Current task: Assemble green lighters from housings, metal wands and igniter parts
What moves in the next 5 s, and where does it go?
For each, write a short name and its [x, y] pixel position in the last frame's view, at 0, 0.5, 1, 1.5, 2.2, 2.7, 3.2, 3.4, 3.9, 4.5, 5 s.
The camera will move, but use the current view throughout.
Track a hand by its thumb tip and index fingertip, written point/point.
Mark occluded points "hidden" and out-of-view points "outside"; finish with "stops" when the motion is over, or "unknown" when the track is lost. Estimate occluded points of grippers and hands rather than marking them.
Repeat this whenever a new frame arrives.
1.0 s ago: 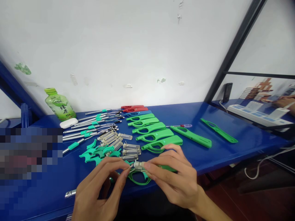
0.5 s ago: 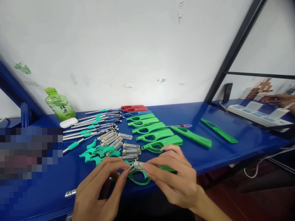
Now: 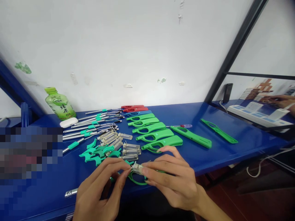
clear lighter fuel tank: [139, 169] [134, 176] [131, 178] [139, 167] [167, 154] [165, 153] [166, 155] [163, 157] [161, 156] stops
left hand: [124, 168]/[129, 169] [116, 172]/[123, 175] [114, 171]/[120, 176] [118, 173]/[127, 172] [143, 156]/[147, 158] [140, 159]/[147, 158] [143, 159]/[145, 165] [142, 157]/[146, 160] [147, 157]/[150, 163] stops
right hand: [151, 175]/[143, 173] [146, 189]/[134, 186] [142, 191]/[132, 189] [153, 178]/[139, 177] [168, 154]/[164, 152] [167, 153]/[161, 153] [165, 156]/[160, 153] [162, 155]/[159, 156] [162, 155]/[159, 157] [163, 156]/[160, 158] [163, 157]/[159, 158]

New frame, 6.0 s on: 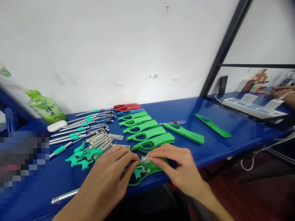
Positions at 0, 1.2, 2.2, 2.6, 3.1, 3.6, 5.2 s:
clear lighter fuel tank: [147, 160] [152, 158] [151, 162] [150, 162] [150, 163] [149, 164] [156, 163]
left hand: [136, 158]/[140, 163] [128, 177]/[132, 162] [125, 175]/[136, 164] [123, 178]/[135, 165] stops
right hand: [150, 159]/[146, 160] [148, 160]/[147, 157] [150, 161]/[148, 161] [150, 161]/[147, 161] [150, 161]/[145, 163] [152, 164]/[144, 162] [212, 124]/[210, 120]

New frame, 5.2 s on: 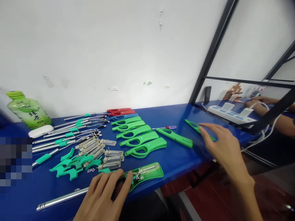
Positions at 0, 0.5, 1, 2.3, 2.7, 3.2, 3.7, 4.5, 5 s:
green housing cover half: [200, 130] [204, 128] [139, 180] [140, 174] [140, 173] [138, 175] stops
right hand: [199, 129]/[198, 126] [212, 131]/[205, 129] [159, 167]/[149, 167] [160, 155]/[147, 173] [155, 169]/[149, 168] [153, 178]/[146, 163] [153, 177]/[146, 164] [150, 179]/[144, 167] [149, 178]/[143, 167]

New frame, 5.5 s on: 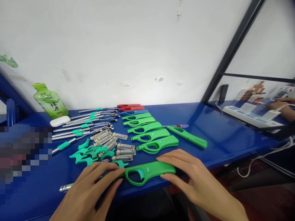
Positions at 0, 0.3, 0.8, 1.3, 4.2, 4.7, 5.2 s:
green lighter body with metal wand: [142, 175] [143, 175] [143, 175] [141, 175] [150, 203] [154, 197] [153, 193]
green housing cover half: [151, 170] [152, 171] [152, 171] [151, 171] [177, 198] [172, 194] [174, 193]
left hand: [121, 182]/[124, 169] [124, 179]/[126, 175] [121, 178]/[127, 175] [107, 189]/[111, 174] unknown
right hand: [162, 173]/[155, 161] [163, 172]/[156, 162] [164, 171]/[155, 161] [164, 172]/[156, 163] [177, 219]/[174, 217] [167, 202]/outside [177, 204]/[165, 178]

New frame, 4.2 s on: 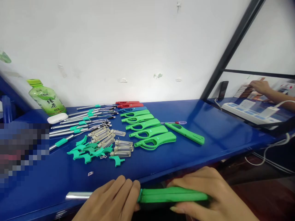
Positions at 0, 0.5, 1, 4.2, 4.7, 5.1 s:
green lighter body with metal wand: [147, 197] [151, 191] [151, 187] [130, 171] stops
green housing cover half: [171, 192] [166, 188] [168, 187] [143, 169] stops
small screwdriver with red and purple handle: [177, 123] [177, 123] [177, 123] [175, 123] [185, 112] [185, 113]
right hand: [171, 212]/[169, 210] [163, 196]/[178, 217] [172, 198]/[161, 173] [178, 122]/[176, 123] [187, 113]/[185, 114] [188, 114]/[186, 114]

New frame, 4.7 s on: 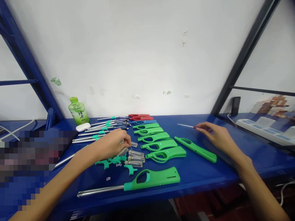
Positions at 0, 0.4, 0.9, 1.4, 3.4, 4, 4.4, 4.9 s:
small screwdriver with red and purple handle: [195, 127] [194, 128] [204, 123] [198, 152] [172, 159] [172, 159] [177, 158] [191, 151]
tiny metal screw: hidden hidden hidden hidden hidden hidden [145, 145] [154, 153]
left hand: [133, 146]/[130, 143] [135, 149]/[133, 143] [141, 142]/[137, 144] [142, 139]/[132, 155] unknown
right hand: [197, 129]/[195, 128] [198, 129]/[196, 128] [207, 123]/[209, 120] [202, 152]/[208, 145] [188, 168]/[176, 169] [188, 168]/[176, 168] [187, 164]/[183, 165] [196, 154]/[206, 149]

